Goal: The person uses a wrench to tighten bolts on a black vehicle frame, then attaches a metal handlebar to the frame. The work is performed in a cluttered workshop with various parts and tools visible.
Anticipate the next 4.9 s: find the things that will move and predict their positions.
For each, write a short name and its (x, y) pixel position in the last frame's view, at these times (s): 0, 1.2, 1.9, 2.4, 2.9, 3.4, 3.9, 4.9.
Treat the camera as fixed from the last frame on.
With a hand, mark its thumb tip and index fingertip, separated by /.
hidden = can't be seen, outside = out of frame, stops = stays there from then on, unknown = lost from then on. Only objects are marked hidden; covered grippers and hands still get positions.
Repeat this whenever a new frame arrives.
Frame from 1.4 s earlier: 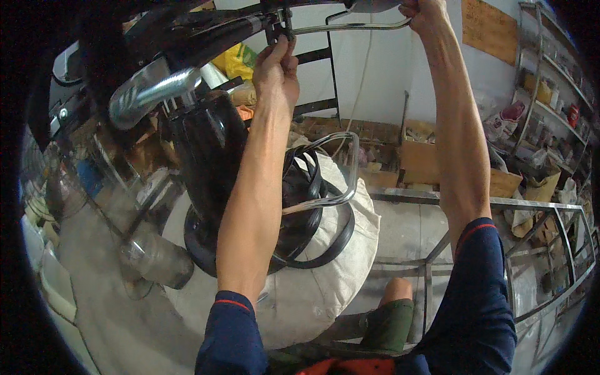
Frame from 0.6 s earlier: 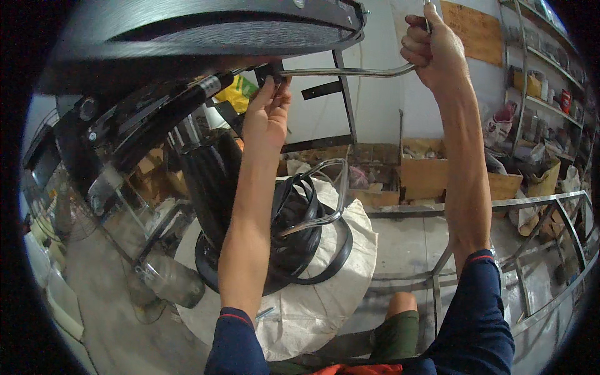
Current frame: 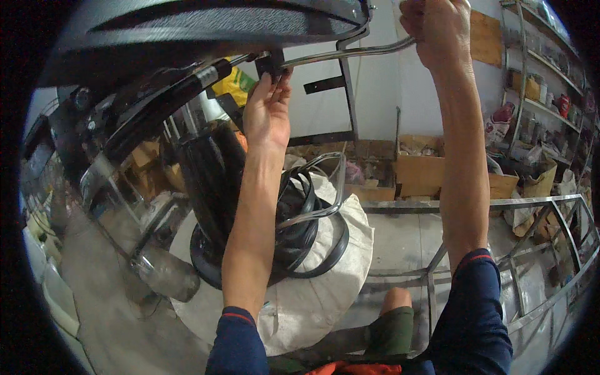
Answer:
bent chrome lever rod: (411, 41) (418, 50) (415, 50) (421, 37) (425, 32) (427, 32) (424, 84) (423, 97)
right hand: outside outside outside outside outside outside/(407, 1) (398, 131)/(408, 141) (394, 148)/(409, 166)

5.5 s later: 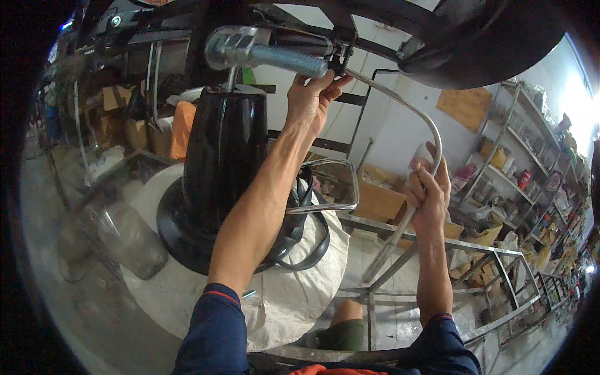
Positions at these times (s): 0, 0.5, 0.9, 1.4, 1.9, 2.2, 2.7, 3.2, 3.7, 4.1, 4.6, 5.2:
bent chrome lever rod: (437, 137) (447, 129) (436, 129) (443, 137) (443, 139) (450, 139) (469, 106) (447, 108) (459, 101) (454, 109) (451, 106) (465, 113)
small black metal bracket: (337, 67) (332, 65) (334, 65) (334, 64) (327, 64) (325, 69) (325, 68) (327, 67) (326, 61) (333, 63) (331, 59) (327, 61)
right hand: (424, 165)/(429, 144) (458, 136)/(439, 129) (454, 153)/(442, 128) (459, 182)/(442, 186) (409, 212)/(432, 195) (416, 152)/(434, 172) (498, 67)/(477, 77) (481, 59)/(466, 74) (500, 56)/(479, 76) (495, 66)/(473, 79) (489, 60)/(474, 82) (509, 65)/(492, 88)

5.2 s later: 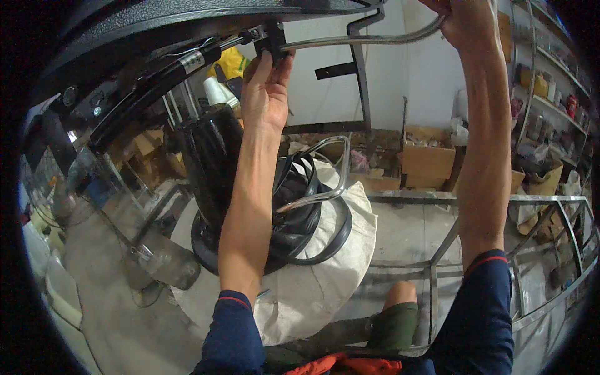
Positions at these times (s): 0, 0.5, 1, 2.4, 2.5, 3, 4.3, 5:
bent chrome lever rod: (435, 25) (435, 26) (435, 23) (452, 29) (447, 24) (458, 39) (495, 37) (447, 75)
small black metal bracket: (270, 47) (272, 47) (270, 47) (280, 48) (280, 44) (283, 43) (309, 61) (305, 66)
left hand: (263, 57)/(263, 50) (264, 57)/(265, 49) (267, 56)/(267, 51) (276, 55)/(277, 55) (275, 53)/(274, 54) (279, 53)/(274, 51) (306, 56)/(294, 38) (308, 65)/(302, 48)

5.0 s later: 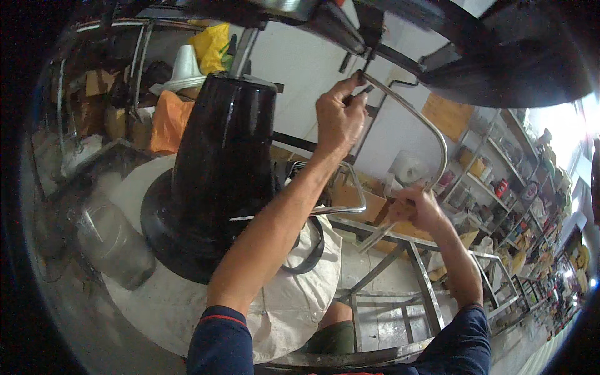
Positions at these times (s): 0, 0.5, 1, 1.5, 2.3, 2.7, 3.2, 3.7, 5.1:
bent chrome lever rod: (443, 150) (442, 146) (440, 150) (440, 162) (435, 160) (448, 157) (457, 173) (441, 156) (422, 159)
small black metal bracket: (358, 95) (353, 91) (356, 90) (355, 86) (341, 122) (340, 121) (331, 122) (332, 92) (278, 170)
left hand: (363, 96)/(365, 80) (360, 94)/(360, 80) (358, 93)/(361, 78) (354, 92)/(354, 82) (340, 122)/(340, 117) (338, 119)/(339, 115) (332, 131)/(330, 117) (341, 86)/(333, 76) (274, 187)/(272, 165)
right hand: (399, 185)/(412, 201) (401, 175)/(413, 194) (401, 175)/(408, 192) (419, 173)/(415, 188) (436, 167)/(421, 185) (446, 167)/(429, 179) (460, 183)/(444, 201) (454, 195)/(440, 205) (428, 174)/(416, 183)

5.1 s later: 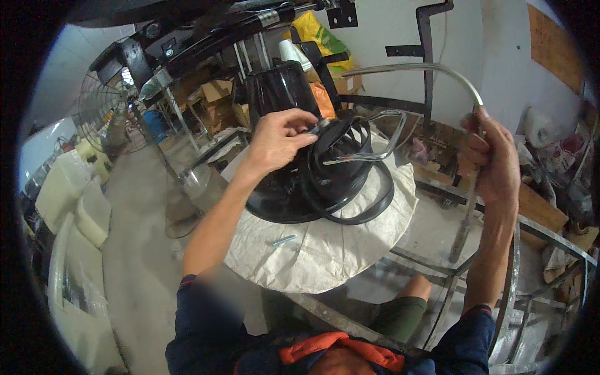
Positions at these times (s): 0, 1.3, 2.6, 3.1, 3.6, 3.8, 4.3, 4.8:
bent chrome lever rod: (471, 89) (474, 75) (491, 55) (494, 57) (493, 57) (490, 58) (491, 47) (494, 46)
small black metal bracket: (317, 127) (271, 221) hidden hidden hidden hidden (274, 227) (274, 227)
left hand: (313, 141)/(313, 123) (278, 231)/(282, 220) (351, 29)/(345, 23) (357, 26)/(350, 23) (366, 32)/(358, 23) (367, 32)/(360, 24) (373, 31)/(367, 22) (374, 33)/(368, 20)
right hand: (486, 110)/(470, 124) (493, 109)/(469, 114) (500, 73)/(483, 94) (497, 73)/(483, 92) (503, 74)/(485, 108) (506, 78)/(484, 109) (507, 71)/(496, 105) (510, 64)/(500, 100)

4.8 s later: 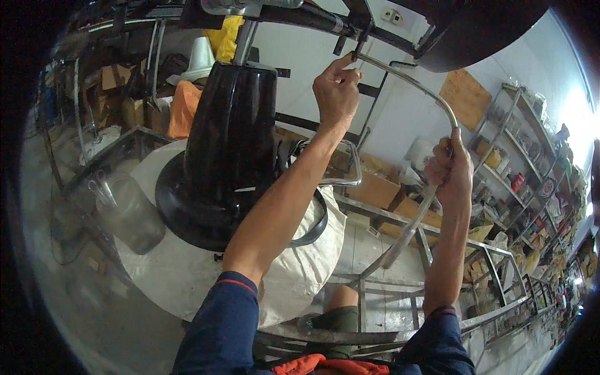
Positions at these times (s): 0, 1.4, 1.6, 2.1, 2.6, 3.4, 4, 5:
bent chrome lever rod: (452, 117) (441, 129) (445, 134) (432, 139) (433, 148) hidden hidden (551, 315)
right hand: (458, 131)/(444, 151) (440, 134)/(418, 150) (443, 138)/(424, 153) (433, 147)/(412, 162) (441, 151)/(430, 162) unknown

